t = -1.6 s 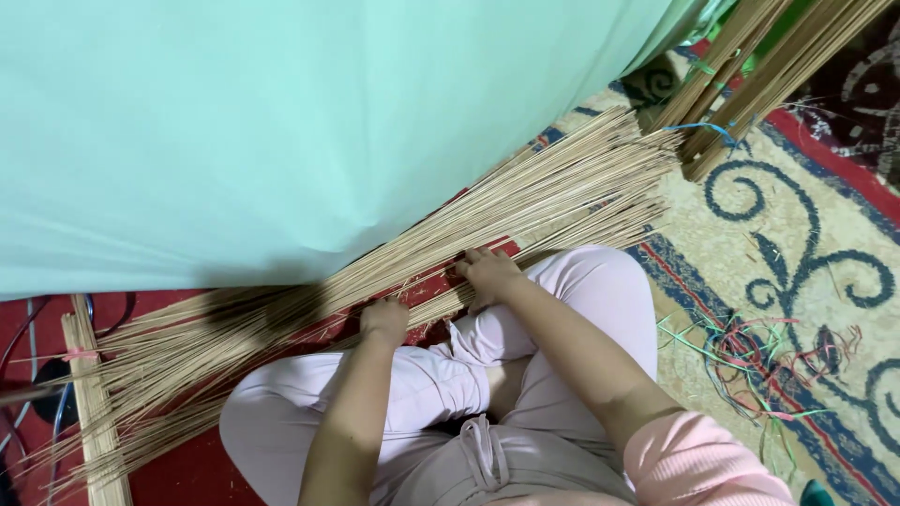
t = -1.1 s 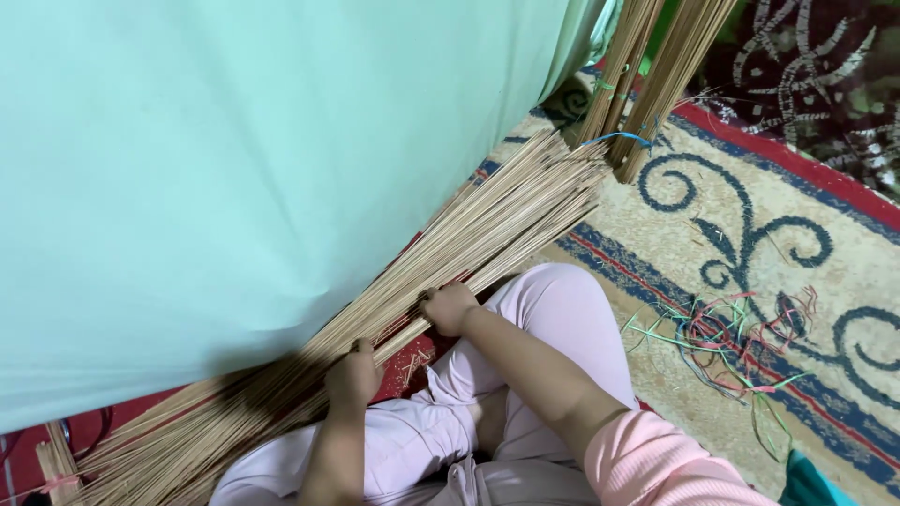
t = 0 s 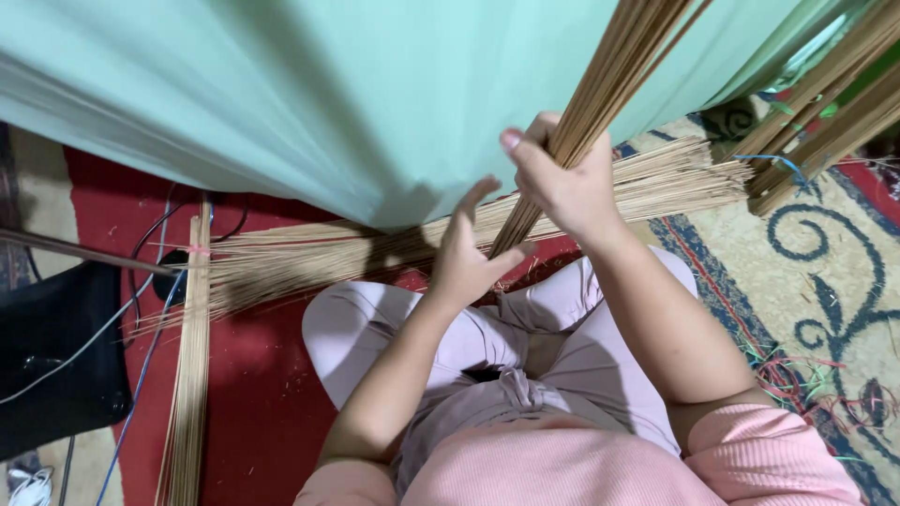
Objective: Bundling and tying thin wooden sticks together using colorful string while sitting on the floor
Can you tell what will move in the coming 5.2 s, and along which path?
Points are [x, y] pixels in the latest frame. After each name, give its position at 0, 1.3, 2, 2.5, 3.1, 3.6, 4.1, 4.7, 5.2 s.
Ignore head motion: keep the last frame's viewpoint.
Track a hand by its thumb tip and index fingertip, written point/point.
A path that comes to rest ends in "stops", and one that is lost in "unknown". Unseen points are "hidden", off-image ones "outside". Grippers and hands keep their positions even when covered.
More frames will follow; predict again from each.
bundle of thin wooden sticks: [574, 134] [541, 154] [427, 68] [340, 215] [356, 204] [373, 215] [388, 302] [413, 331] [549, 333]
left hand: [529, 249]/[488, 179] [540, 249]/[520, 212] [483, 216]/[423, 135] [367, 239]/[396, 234] [423, 211]/[428, 219] [494, 250]/[489, 255] [470, 284]/[472, 285] [360, 361]/[356, 338] [560, 358]/[566, 307]
right hand: [506, 140]/[524, 167] [470, 202]/[488, 225] [471, 194]/[491, 207] [525, 207]/[531, 208] [564, 220]/[566, 205] [554, 216]/[565, 207] [582, 278]/[568, 259] [675, 293]/[677, 286] [641, 323]/[649, 312]

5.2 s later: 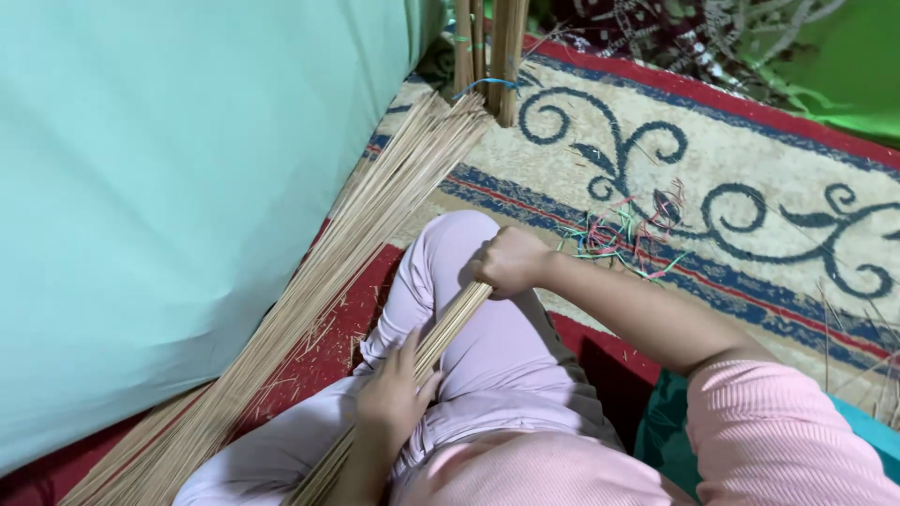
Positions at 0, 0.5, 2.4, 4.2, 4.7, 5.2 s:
bundle of thin wooden sticks: [415, 365] [484, 305] [692, 294] stops
green plastic string: hidden [606, 233] outside outside [748, 235] [893, 140]
left hand: [441, 374]/[415, 328] [477, 335]/[461, 318] [726, 157]/[718, 185] [664, 190]/[652, 211] [701, 210]/[685, 229] [649, 187]/[641, 203]
right hand: [483, 289]/[483, 275] [588, 255]/[587, 257] unknown

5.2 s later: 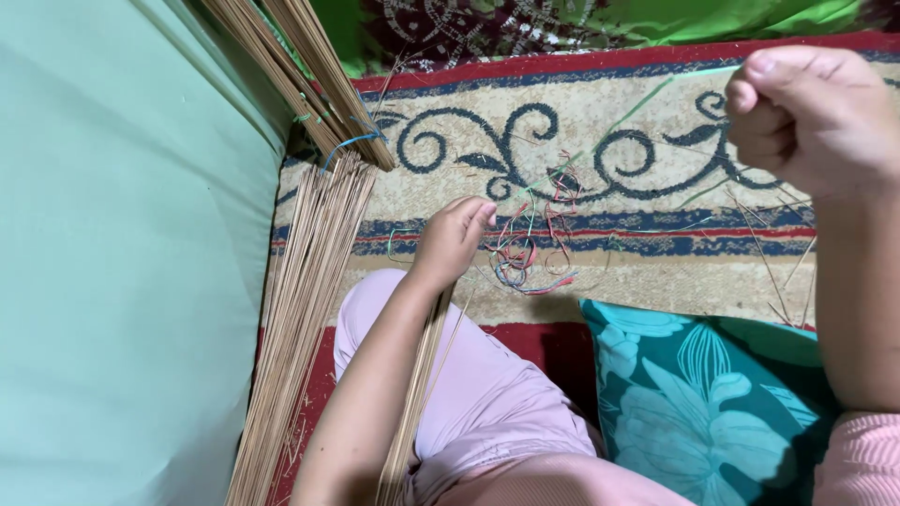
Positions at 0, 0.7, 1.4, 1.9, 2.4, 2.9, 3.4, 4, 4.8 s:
bundle of thin wooden sticks: [415, 396] [415, 396] [415, 396] [415, 396] [415, 396] [424, 342] [438, 402] [433, 398] [432, 395]
green plastic string: [647, 98] [638, 173] [380, 199] [435, 169] [620, 163] [743, 153] [451, 229] [467, 194] [424, 219]
left hand: [488, 206]/[493, 220] [649, 212]/[645, 140] outside/[23, 338] [411, 174]/[444, 178] [509, 193]/[520, 196] [441, 329]/[424, 312] [499, 315]/[490, 319] [482, 344]/[474, 356] [477, 327]/[475, 341]
right hand: [748, 68]/[742, 114] [683, 170]/[671, 205] [734, 161]/[724, 171] [657, 169]/[658, 140] [748, 129]/[708, 176] [729, 57]/[731, 73] [446, 256]/[452, 270] [457, 227]/[450, 245] [436, 233]/[437, 247]

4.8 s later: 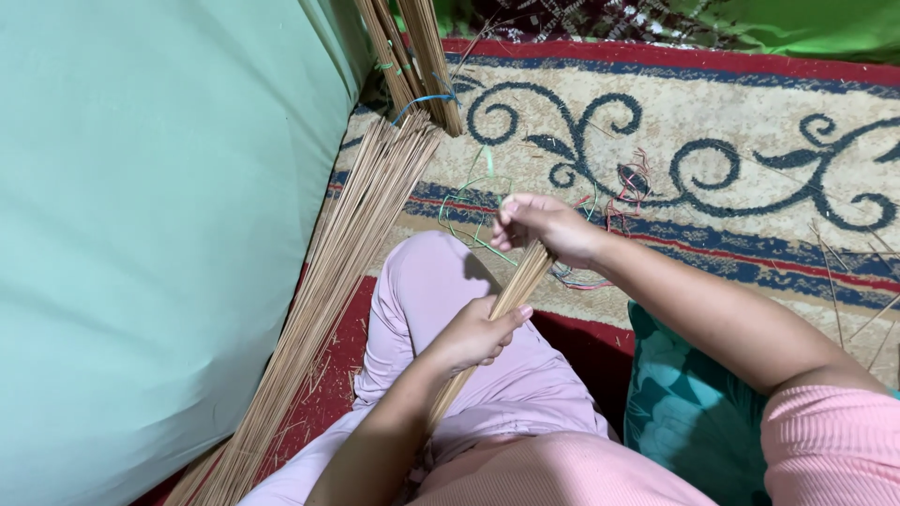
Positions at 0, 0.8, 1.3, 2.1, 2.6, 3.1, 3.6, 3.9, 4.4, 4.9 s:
bundle of thin wooden sticks: [467, 363] [437, 355] [479, 363] [470, 365] [455, 334] [456, 336] [457, 343] [455, 329] [453, 333] [463, 339]
green plastic string: [496, 190] [463, 236] [507, 283] [502, 296] [487, 284] [489, 290] [485, 297] [481, 287] stops
left hand: [525, 308]/[520, 321] [455, 252]/[472, 261] [513, 294]/[521, 335] [512, 302]/[511, 334] [473, 275]/[484, 308] [478, 289]/[474, 303] [478, 296]/[483, 311] [471, 286]/[465, 294] [467, 281]/[471, 298] [470, 287]/[476, 290]
right hand: [505, 205]/[502, 220] [494, 280]/[496, 290] [519, 282]/[527, 281] [506, 308]/[512, 296] [510, 310]/[518, 306] [506, 346]/[506, 349] [496, 290]/[479, 278] [529, 299]/[531, 304] [495, 311]/[496, 322] [484, 253]/[486, 269]

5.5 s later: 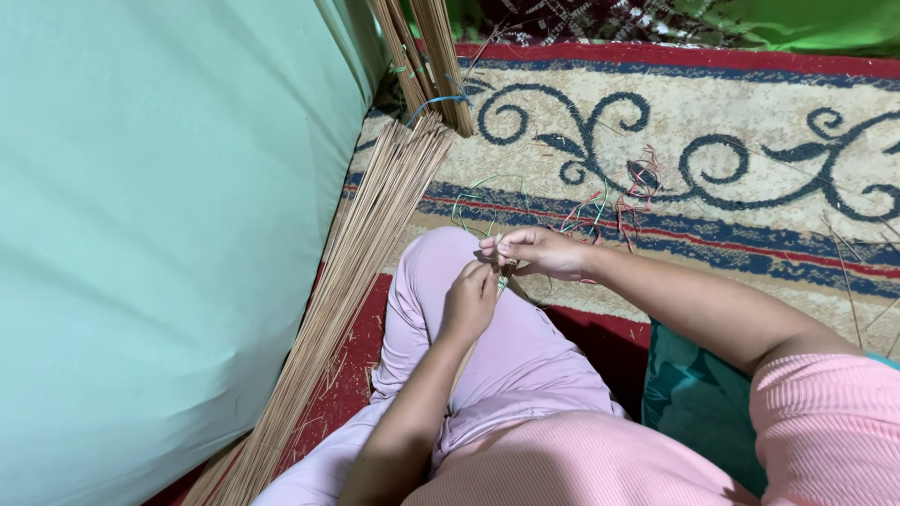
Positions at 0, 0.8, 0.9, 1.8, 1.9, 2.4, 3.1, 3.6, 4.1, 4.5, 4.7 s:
left hand: [493, 272]/[500, 273] [490, 268]/[497, 284] [489, 267]/[498, 287] [491, 262]/[500, 280] [492, 261]/[503, 279] [478, 276]/[485, 282] [475, 284]/[452, 305] [432, 291]/[416, 319] [426, 285]/[398, 256] [483, 287]/[472, 295] [495, 285]/[478, 296]
right hand: [495, 246]/[497, 265] [494, 273]/[495, 267] [496, 269]/[498, 267] [498, 274]/[497, 261] [495, 273]/[493, 265] [506, 271]/[511, 280] [502, 278]/[523, 276] [510, 272]/[538, 269] [509, 277]/[536, 275] [505, 266]/[536, 261] [496, 267]/[527, 264]

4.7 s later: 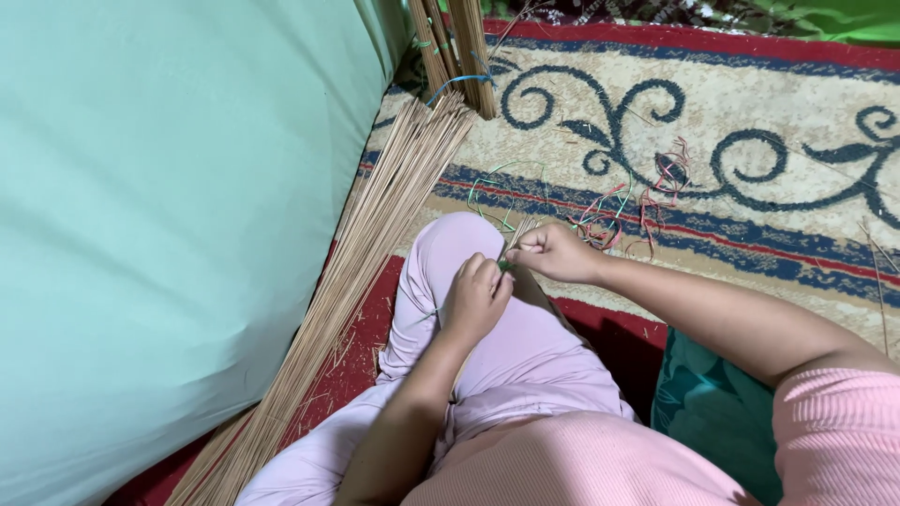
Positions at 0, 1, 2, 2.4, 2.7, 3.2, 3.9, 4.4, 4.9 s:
left hand: [509, 276]/[491, 286] [495, 273]/[479, 291] [497, 264]/[510, 263] [494, 281]/[491, 258] [486, 273]/[479, 277] [472, 250]/[489, 258] [496, 261]/[502, 265] [492, 257]/[492, 260] [495, 269]/[492, 268]
right hand: [511, 257]/[544, 257] [529, 266]/[553, 260] [513, 244]/[525, 264] [524, 232]/[532, 251] [521, 248]/[531, 265] [516, 258]/[526, 278] [514, 257]/[502, 236] [505, 273]/[506, 269] [507, 255]/[496, 251]

